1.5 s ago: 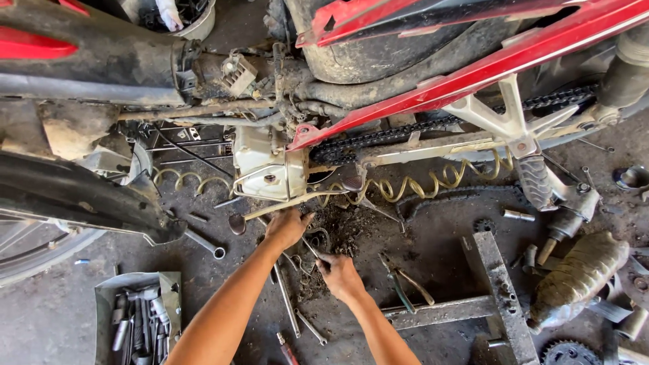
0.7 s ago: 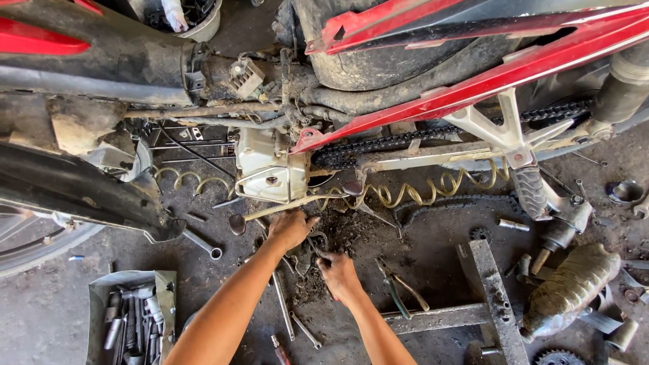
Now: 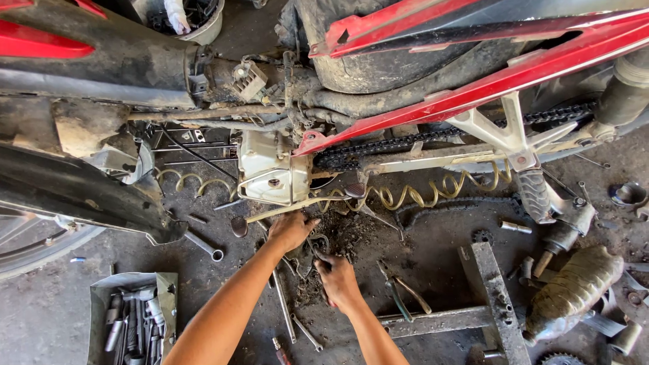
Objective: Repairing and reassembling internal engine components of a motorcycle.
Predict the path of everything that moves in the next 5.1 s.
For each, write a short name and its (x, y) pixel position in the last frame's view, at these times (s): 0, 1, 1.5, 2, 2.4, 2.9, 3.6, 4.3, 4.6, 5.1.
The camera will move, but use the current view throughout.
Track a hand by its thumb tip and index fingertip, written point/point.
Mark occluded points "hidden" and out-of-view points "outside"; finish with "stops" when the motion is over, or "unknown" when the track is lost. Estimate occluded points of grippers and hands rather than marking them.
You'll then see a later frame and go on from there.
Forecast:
red-handled screwdriver: (320, 267) (308, 277) (303, 296) (304, 287) (289, 286) (300, 286) (290, 293) (299, 289) (298, 286) (307, 289)
right hand: (317, 265)/(317, 252) (310, 263)/(301, 267) (300, 283)/(296, 284) (306, 275)/(296, 282) (297, 270)/(287, 273) (304, 275)/(293, 274) (294, 278)/(288, 274) (301, 278)/(293, 275) (298, 288)/(299, 273) (302, 284)/(302, 280)

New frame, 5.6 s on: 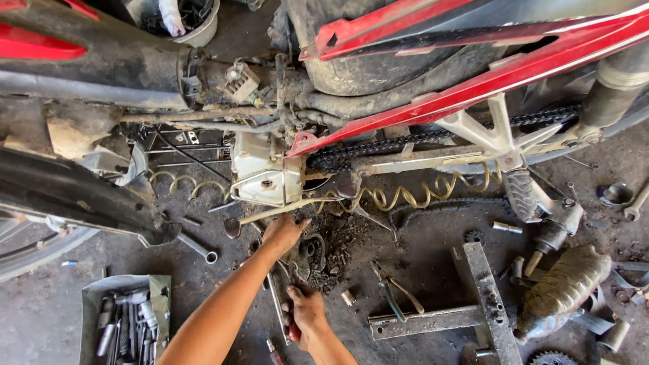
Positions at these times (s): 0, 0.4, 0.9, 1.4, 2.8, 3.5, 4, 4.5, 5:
red-handled screwdriver: (291, 298) (291, 296) (293, 298) (297, 286) (289, 286) (280, 296) (284, 282) (284, 287) (284, 287)
left hand: (310, 217)/(287, 217) (306, 220)/(292, 233) (307, 221)/(293, 233) (268, 223)/(294, 225) (286, 223)/(275, 235) (271, 231)/(269, 236) (248, 244)/(247, 236) (280, 228)/(274, 240) (281, 226)/(275, 239)
right hand: (291, 288)/(283, 286) (294, 288)/(286, 283) (296, 289)/(285, 290) (295, 280)/(290, 280) (284, 283)/(276, 287) (275, 286)/(272, 298) (280, 273)/(275, 282) (285, 272)/(276, 275) (282, 278)/(274, 284)

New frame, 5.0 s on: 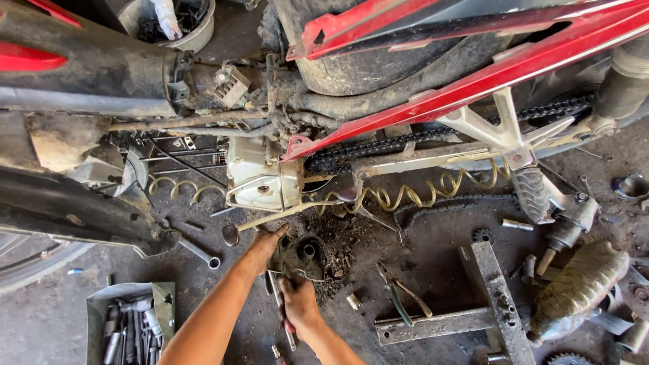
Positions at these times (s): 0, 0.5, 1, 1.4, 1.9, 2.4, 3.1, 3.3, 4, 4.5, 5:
grimy metal sprocket cover: (299, 255) (298, 254) (297, 252) (299, 253) (297, 252) (306, 250) (315, 235) (312, 238) (307, 250) stops
red-handled screwdriver: (284, 293) (288, 300) (286, 306) (283, 310) (276, 316) (298, 280) (335, 287) (338, 285) (329, 297) (317, 285) (321, 287)
left hand: (280, 229)/(275, 242) (284, 230)/(270, 238) (286, 224)/(274, 234) (286, 227)/(274, 234) (285, 226)/(279, 237) (300, 225)/(288, 239) (285, 261)/(295, 236) (281, 261)/(292, 241) (301, 243)/(304, 238) (318, 243)/(316, 241) (322, 242)/(316, 231)
right hand: (282, 284)/(274, 289) (282, 287)/(276, 303) (278, 305)/(278, 299) (276, 303)/(278, 313) (268, 298)/(268, 309) (297, 266)/(291, 268) (330, 295)/(330, 282) (335, 291)/(333, 282) (328, 308)/(330, 284) (317, 289)/(321, 282) (319, 286)/(315, 285)

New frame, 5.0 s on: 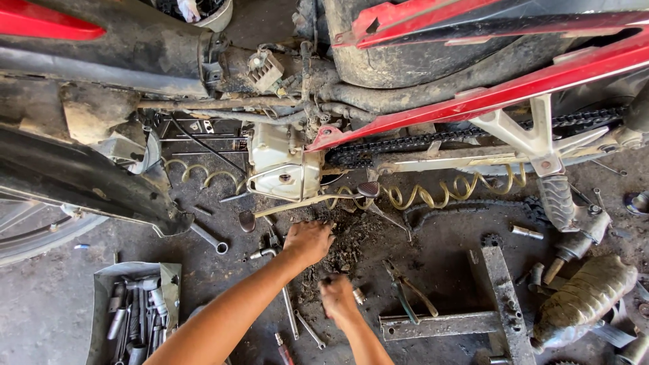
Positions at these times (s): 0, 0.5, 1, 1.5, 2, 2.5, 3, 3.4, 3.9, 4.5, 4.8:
red-handled screwdriver: (326, 282) (321, 283) (328, 277) (332, 276) (327, 272) (333, 264) (329, 270) (337, 274) (328, 265) (322, 271) (317, 274)
left hand: (330, 238)/(323, 226) (328, 237)/(330, 244) (328, 230)/(327, 226) (329, 230)/(327, 235) (329, 226)/(322, 233) (328, 227)/(322, 233) (324, 231)/(321, 235) (326, 227)/(324, 228) (329, 222)/(321, 222) (327, 221)/(323, 217) (327, 219)/(320, 217)
right hand: (323, 281)/(320, 280) (318, 285)/(316, 289) (330, 274)/(328, 270) (330, 278)/(333, 270) (327, 274)/(331, 278) (328, 260)/(330, 259) (328, 273)/(331, 270) (335, 276)/(338, 267) (327, 274)/(329, 263) (322, 277)/(324, 266) (313, 278)/(318, 268)

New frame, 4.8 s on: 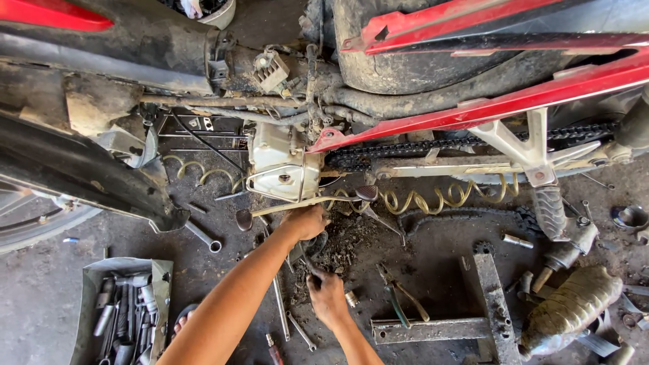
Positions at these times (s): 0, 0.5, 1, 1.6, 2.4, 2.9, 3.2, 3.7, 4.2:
red-handled screwdriver: (313, 276) (312, 280) (330, 275) (318, 268) (309, 286) (313, 276) (309, 287) (308, 293) (310, 288)
left hand: (324, 221)/(317, 218) (318, 220)/(311, 219) (328, 236)/(323, 230) (326, 229)/(325, 225) (322, 218)/(307, 224) (313, 219)/(300, 205) (307, 222)/(305, 217) (310, 221)/(307, 217) (314, 224)/(309, 222)
right hand: (310, 280)/(314, 269) (310, 284)/(312, 270) (328, 266)/(324, 266) (315, 275)/(317, 269) (308, 277)/(303, 275) (307, 272)/(304, 278) (301, 282)/(300, 279) (303, 290)/(301, 285) (309, 289)/(313, 282)

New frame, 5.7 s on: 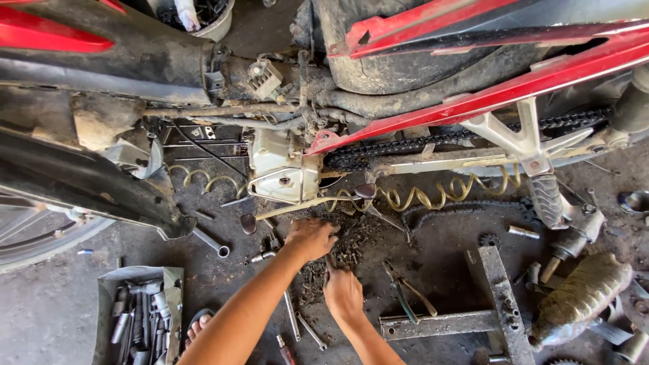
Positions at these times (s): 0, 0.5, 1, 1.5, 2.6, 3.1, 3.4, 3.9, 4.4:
grimy metal sprocket cover: (317, 246) (313, 246) (317, 245) (318, 242) (306, 246) (303, 249) (312, 242) (313, 252) (334, 249)
red-handled screwdriver: (331, 271) (331, 265) (334, 265) (329, 267) (332, 272) (343, 285) (366, 284) (364, 280) (389, 265)
left hand: (333, 239)/(325, 235) (329, 235)/(324, 230) (333, 233)/(323, 232) (328, 230)/(320, 236) (324, 234)/(321, 227) (297, 244)/(317, 225) (276, 259)/(283, 243) (283, 262)/(287, 248) (312, 254)/(318, 241)
right hand: (331, 275)/(330, 266) (331, 271)/(332, 268) (334, 270)/(333, 262) (327, 272)/(327, 260) (331, 273)/(329, 265) (339, 289)/(341, 280) (361, 286)/(358, 281) (363, 281)/(359, 273) (387, 267)/(378, 262)

